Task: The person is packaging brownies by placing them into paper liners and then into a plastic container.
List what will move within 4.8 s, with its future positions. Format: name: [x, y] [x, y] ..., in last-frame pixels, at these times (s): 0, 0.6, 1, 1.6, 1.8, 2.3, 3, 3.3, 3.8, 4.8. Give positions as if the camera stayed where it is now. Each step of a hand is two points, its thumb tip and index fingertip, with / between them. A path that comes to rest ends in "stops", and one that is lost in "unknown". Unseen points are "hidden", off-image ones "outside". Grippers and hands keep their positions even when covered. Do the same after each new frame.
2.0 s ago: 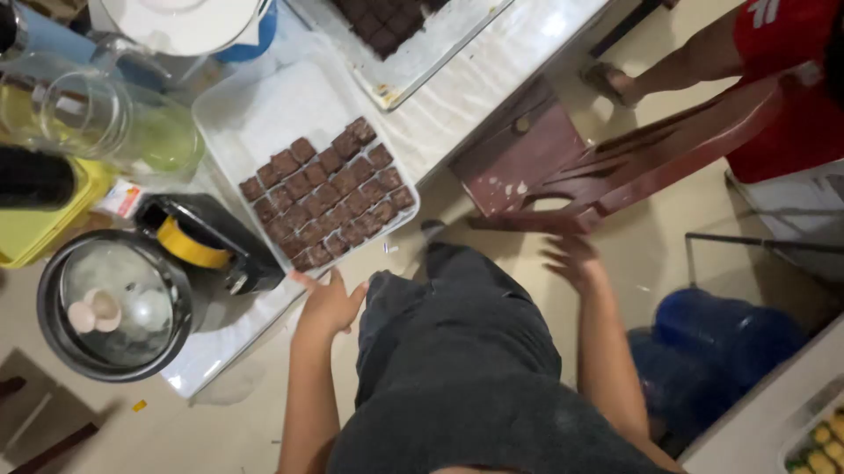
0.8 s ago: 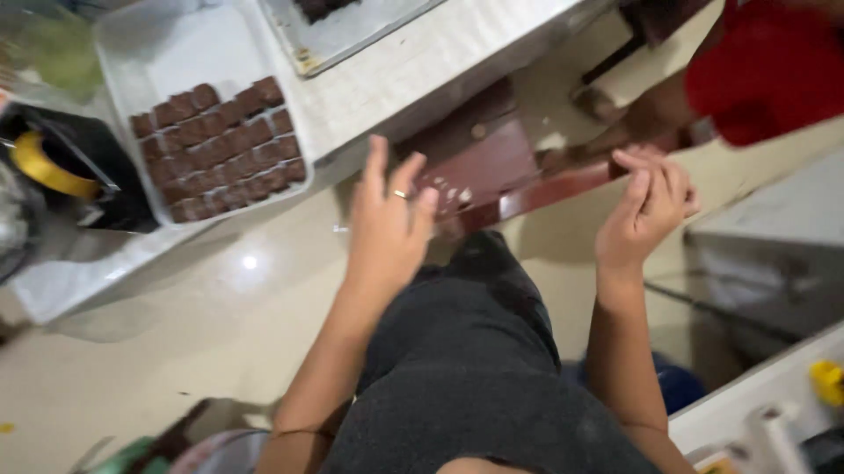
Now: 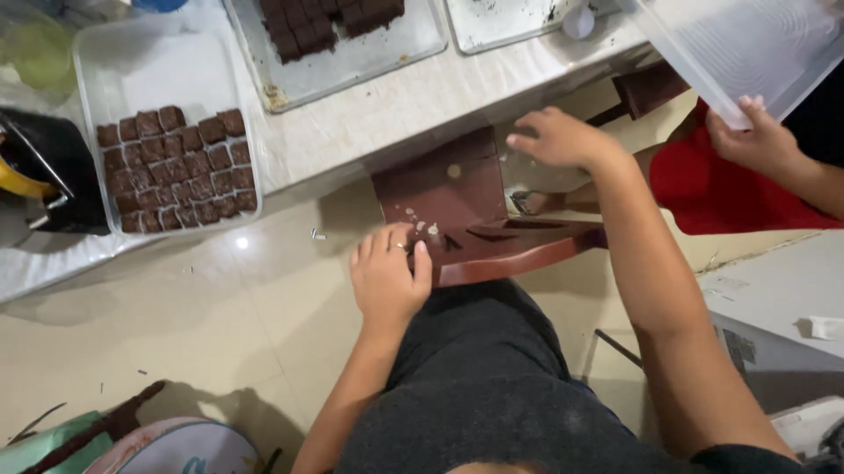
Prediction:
stack of white paper liners: [578, 22] [578, 22] [578, 22] [601, 16] [591, 24] [568, 39] [634, 23] [664, 31] [647, 56] [603, 35]
left hand: [420, 245]/[410, 229] [439, 232]/[426, 233] [436, 241]/[424, 233] [421, 230]/[413, 227] [415, 238]/[409, 235] [421, 226]/[417, 222] [364, 244]/[359, 240] [367, 277]/[365, 264] [410, 306]/[389, 307] [352, 309]/[335, 304]
right hand: [511, 141]/[520, 122] [550, 68]/[553, 67] [556, 69]/[565, 59] [569, 58]/[594, 32] [582, 46]/[607, 17] [557, 81]/[559, 72] [591, 81]/[597, 74] [594, 97]/[600, 87] [588, 92]/[590, 86] [597, 87]/[590, 80]

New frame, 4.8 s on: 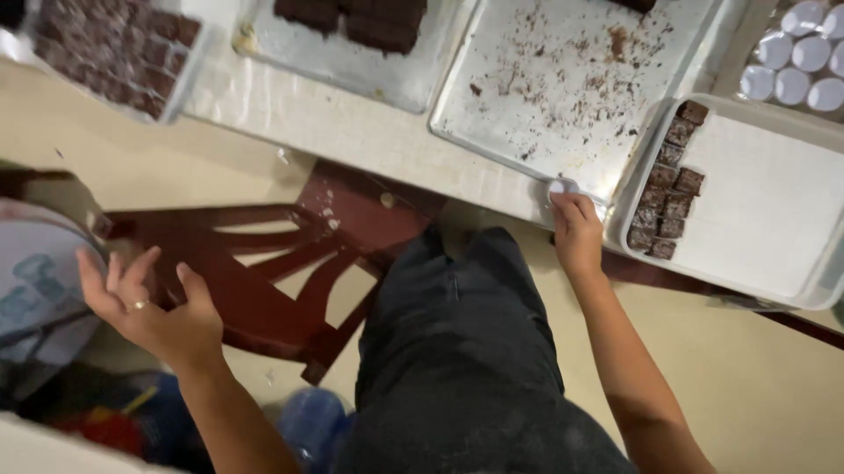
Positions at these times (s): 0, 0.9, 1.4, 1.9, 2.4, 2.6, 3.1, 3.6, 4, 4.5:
stack of white paper liners: [561, 190] [550, 165] [552, 162] [547, 160] [549, 162] [548, 161] [551, 164] [546, 168] [553, 172] [553, 172]
single white paper liner: hidden hidden hidden hidden hidden hidden hidden [532, 171] [515, 164] [507, 163]
left hand: [181, 271]/[159, 259] [454, 289]/[440, 285] [454, 277]/[456, 284] [472, 297]/[469, 301] [516, 207]/[513, 200] [538, 182]/[535, 167] [544, 178]/[536, 165] [523, 161]/[535, 149] [517, 178]/[523, 148] [513, 175]/[513, 148]
right hand: [557, 207]/[555, 197] [550, 189]/[551, 180] [561, 184]/[563, 171] [555, 186]/[555, 166] [561, 181]/[558, 172] [561, 178]/[559, 170] [578, 177]/[575, 169] [547, 214]/[547, 187] [608, 115]/[613, 97] [628, 51]/outside

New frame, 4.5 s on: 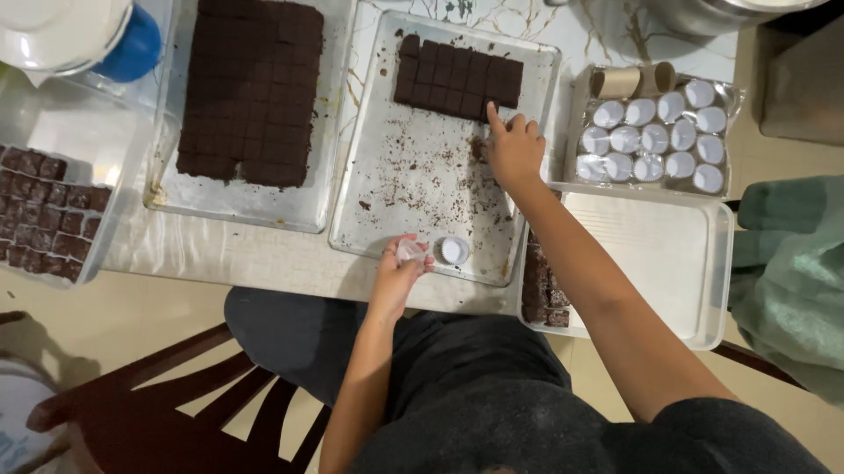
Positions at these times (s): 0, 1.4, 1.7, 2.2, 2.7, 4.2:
single white paper liner: [410, 252] [415, 238] [420, 229] [435, 250] [438, 263] [563, 227]
brownie square: [488, 112] [500, 115] [471, 161] [437, 253] [439, 265] [564, 227]
left hand: [416, 262]/[413, 237] [403, 229]/[413, 214] [403, 219]/[418, 205] [421, 232]/[444, 221] [416, 238]/[449, 236] [414, 238]/[452, 235]
right hand: [493, 147]/[490, 106] [496, 125]/[511, 108] [470, 175]/[482, 167] [445, 270]/[440, 241] [447, 284]/[438, 257] [573, 240]/[573, 218]

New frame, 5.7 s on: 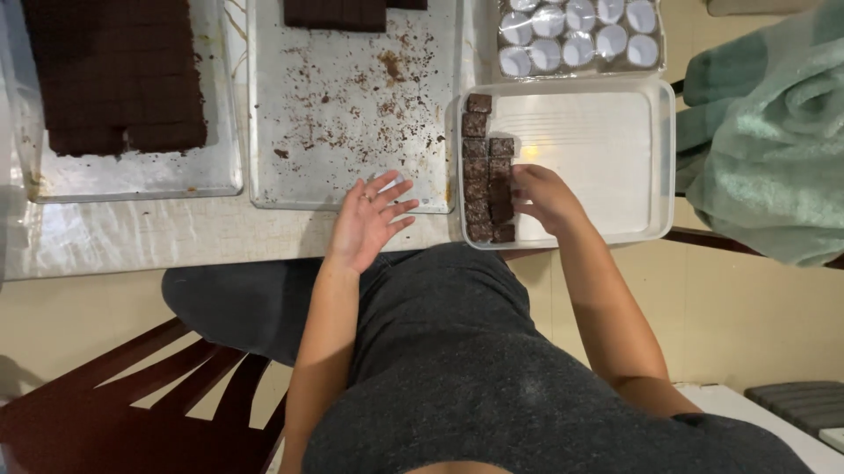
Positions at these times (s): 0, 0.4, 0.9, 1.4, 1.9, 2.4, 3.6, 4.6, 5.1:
left hand: [360, 179]/[397, 175] [361, 180]/[399, 177] [352, 185]/[389, 180] [351, 185]/[387, 180] [354, 188]/[386, 183] [359, 191]/[387, 183] [360, 193]/[386, 186] stops
right hand: [519, 167]/[510, 171] [503, 121]/[508, 104] [485, 133]/[487, 96] [478, 136]/[477, 102] [480, 150]/[478, 123] [481, 179]/[476, 164] [479, 249]/[481, 185] [512, 219]/[523, 195] [513, 222]/[517, 198]

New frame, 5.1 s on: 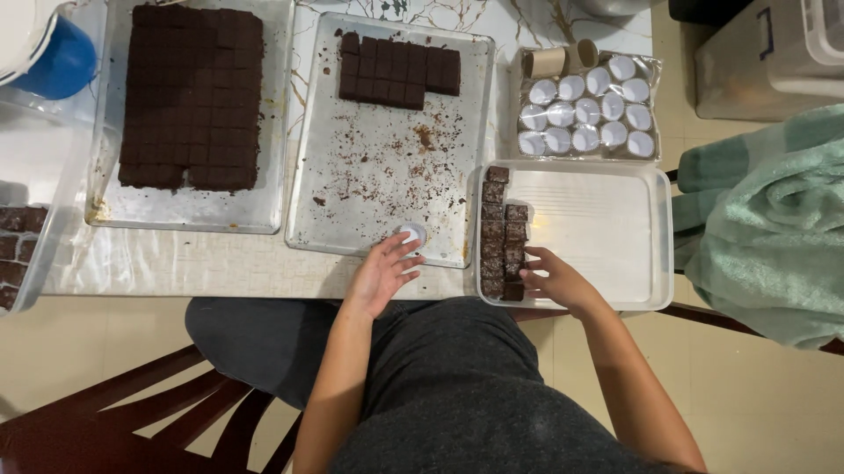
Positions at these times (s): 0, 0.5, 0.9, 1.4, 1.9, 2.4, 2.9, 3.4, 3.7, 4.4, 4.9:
dark brownie square: [451, 86] [451, 86] [451, 86] [451, 88] [447, 85] [450, 86] [454, 80] [439, 112] [438, 122] [473, 205] [518, 245]
left hand: [388, 240]/[410, 234] [384, 243]/[404, 236] [376, 241]/[394, 232] [360, 237]/[372, 228] [370, 236]/[380, 228] [372, 235]/[382, 228] [373, 236]/[384, 229] [397, 248]/[405, 240] [446, 266]/[446, 249] [431, 251]/[432, 231] [486, 281]/[477, 279]
right hand: [522, 272]/[525, 251] [530, 261]/[533, 245] [490, 174]/[499, 158] [440, 106]/[465, 76] [438, 98]/[460, 83] [436, 89]/[459, 77] [448, 93]/[462, 77] [443, 129]/[443, 107] [441, 136]/[444, 114] [466, 216]/[472, 194] [512, 253]/[518, 231]

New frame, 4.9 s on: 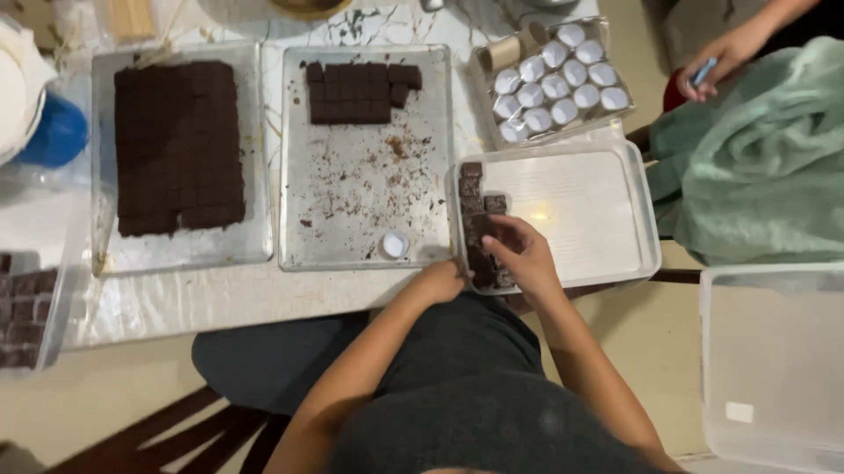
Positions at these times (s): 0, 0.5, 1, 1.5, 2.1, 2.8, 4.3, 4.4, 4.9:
dark brownie square: [485, 230] [487, 243] [462, 241] [442, 235] [432, 237] [444, 226] stops
clear plastic container with a few brownies: [555, 216] [557, 234] [553, 258] stops
left hand: [473, 275]/[465, 276] [470, 285]/[463, 279] [363, 278]/[373, 250] [81, 318]/[96, 339] [68, 329]/outside [392, 257]/[379, 233] [387, 233]/[384, 231] stops
right hand: [486, 241]/[489, 219] [489, 254]/[491, 233] [475, 247]/[474, 230] [450, 242]/[450, 223] [443, 242]/[444, 226] [455, 231]/[455, 212] stops

